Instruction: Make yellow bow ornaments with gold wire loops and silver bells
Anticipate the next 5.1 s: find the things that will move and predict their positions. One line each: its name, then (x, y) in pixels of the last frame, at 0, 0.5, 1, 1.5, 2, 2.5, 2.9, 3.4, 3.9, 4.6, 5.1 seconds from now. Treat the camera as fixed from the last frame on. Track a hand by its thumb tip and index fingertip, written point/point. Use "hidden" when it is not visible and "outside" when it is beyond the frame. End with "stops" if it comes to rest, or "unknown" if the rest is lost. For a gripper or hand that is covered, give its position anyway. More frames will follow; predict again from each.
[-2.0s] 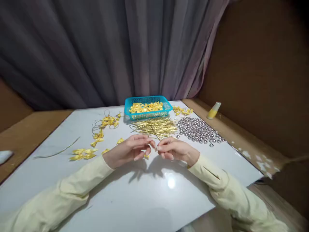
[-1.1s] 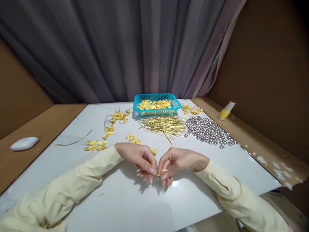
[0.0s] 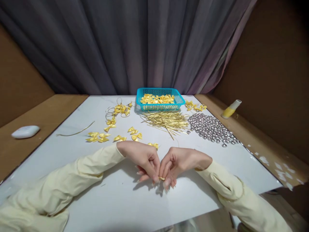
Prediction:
gold wire loop: (162, 179) (161, 177) (162, 175) (164, 168) (163, 161) (163, 155) (162, 151) (162, 154) (162, 151) (164, 148) (164, 148)
left hand: (159, 183)/(156, 190) (160, 178)/(157, 184) (161, 176)/(159, 182) (162, 169)/(161, 176) (163, 162)/(162, 170) (164, 156)/(165, 164) (162, 150)/(160, 156) (161, 155)/(160, 161) (161, 154)/(160, 160) (161, 150)/(164, 158) (161, 150)/(162, 157)
right hand: (167, 187)/(159, 182) (164, 181)/(160, 181) (165, 180)/(161, 178) (166, 169)/(164, 165) (167, 163)/(164, 159) (166, 158)/(163, 153) (165, 154)/(166, 148) (165, 155)/(165, 149) (164, 152)/(164, 148) (166, 150)/(166, 145) (167, 149)/(167, 145)

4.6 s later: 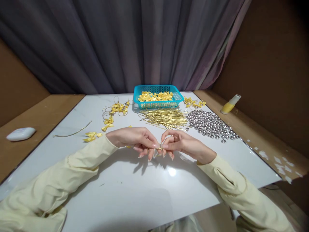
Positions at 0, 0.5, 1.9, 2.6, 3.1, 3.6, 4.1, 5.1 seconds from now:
gold wire loop: (161, 146) (162, 146) (162, 143) (162, 144) (162, 142) (162, 140) (162, 140) (159, 138)
left hand: (158, 149)/(162, 156) (159, 148)/(159, 155) (160, 140)/(161, 144) (160, 139)/(160, 145) (160, 137)/(161, 141) (159, 137)/(156, 141) (160, 134)/(156, 138) (153, 144)/(147, 142)
right hand: (163, 148)/(163, 143) (164, 148)/(164, 143) (167, 142)/(160, 141) (167, 145)/(159, 139) (168, 140)/(161, 136) (170, 141)/(162, 134) (170, 141)/(162, 133) (169, 138)/(163, 136)

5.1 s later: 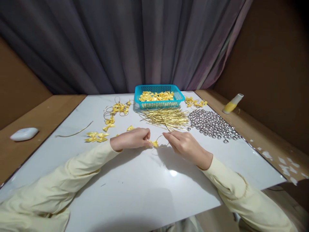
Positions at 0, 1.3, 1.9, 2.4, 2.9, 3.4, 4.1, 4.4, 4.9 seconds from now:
gold wire loop: (160, 138) (164, 143) (163, 146) (164, 147) (164, 150) (163, 150) stops
yellow ribbon bow: (154, 144) (163, 139) (163, 139) (163, 139) (163, 143) (161, 144) (160, 149) (159, 145) (161, 147)
left hand: (153, 145)/(148, 142) (157, 143)/(162, 145) (157, 145)/(157, 151) (162, 144)/(163, 149) (162, 144)/(162, 151) (161, 145)/(157, 155) (160, 146)/(160, 153) (163, 148)/(158, 144) (163, 146)/(157, 155)
right hand: (170, 138)/(164, 136) (171, 142)/(166, 149) (172, 146)/(168, 152) (171, 145)/(169, 151) (170, 145)/(166, 151) (168, 145)/(164, 147) (166, 147)/(164, 153) stops

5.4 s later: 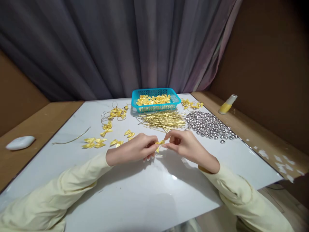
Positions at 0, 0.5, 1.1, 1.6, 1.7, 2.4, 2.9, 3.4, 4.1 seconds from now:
gold wire loop: (161, 151) (162, 150) (159, 147) (160, 148) (159, 148) (155, 150) (156, 153) (156, 155) (159, 149)
yellow ribbon bow: (160, 144) (160, 142) (158, 139) (159, 139) (159, 139) (155, 141) (155, 145) (156, 148) (156, 146)
left hand: (159, 146)/(155, 155) (159, 145)/(156, 152) (157, 142)/(150, 148) (158, 144)/(152, 151) (158, 144)/(152, 151) (152, 145)/(145, 151) (152, 149)/(146, 157) (153, 152)/(147, 162) (158, 144)/(149, 153)
right hand: (164, 145)/(164, 142) (160, 144)/(158, 146) (165, 141)/(165, 145) (159, 146)/(159, 152) (160, 145)/(161, 149) (181, 118)/(185, 124) (171, 157)/(161, 146) (164, 149)/(163, 158) (162, 140)/(163, 150)

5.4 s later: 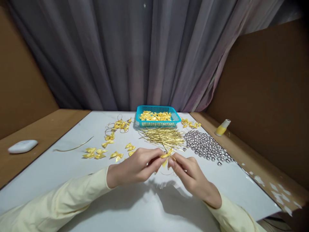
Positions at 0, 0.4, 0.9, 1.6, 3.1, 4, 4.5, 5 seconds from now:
gold wire loop: (167, 169) (167, 170) (167, 174) (167, 176) (168, 173) (168, 170) stops
yellow ribbon bow: (167, 157) (167, 157) (167, 163) (166, 170) (168, 160) stops
left hand: (164, 161)/(164, 167) (165, 161)/(163, 169) (166, 166)/(160, 176) (166, 171)/(159, 180) (164, 165)/(169, 170) (164, 162)/(167, 167) (164, 161)/(166, 166) (165, 163)/(163, 172)
right hand: (170, 162)/(173, 172) (177, 158)/(178, 167) (173, 161)/(176, 171) (172, 163)/(174, 171) (175, 165)/(174, 170) (178, 161)/(169, 168) (172, 164)/(168, 163) (172, 165)/(170, 168)

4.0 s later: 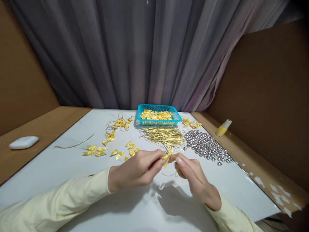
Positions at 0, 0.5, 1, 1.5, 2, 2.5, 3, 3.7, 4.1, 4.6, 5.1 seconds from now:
gold wire loop: (168, 169) (167, 169) (167, 168) (167, 171) (166, 176) (166, 178) (167, 178) (170, 180) (170, 178) (170, 175) (170, 172)
yellow ribbon bow: (168, 156) (167, 155) (167, 158) (165, 165) (166, 168) (167, 170) (169, 169) (169, 172) (169, 171) (171, 166) (171, 164)
left hand: (164, 161)/(167, 166) (164, 161)/(166, 166) (165, 163)/(163, 171) (164, 167)/(158, 176) (167, 170)/(158, 179) (165, 172)/(158, 177) (170, 166)/(165, 170) (168, 173)/(162, 178) (168, 169)/(162, 177) (171, 164)/(160, 171) (169, 162)/(163, 171)
right hand: (178, 161)/(169, 168) (172, 163)/(169, 162) (172, 164)/(170, 167) (173, 165)/(171, 159) (171, 168)/(170, 170) (170, 171)/(173, 177) (171, 169)/(173, 175) (174, 170)/(177, 178) (175, 170)/(177, 177) (175, 168)/(176, 174) (177, 164)/(175, 171)

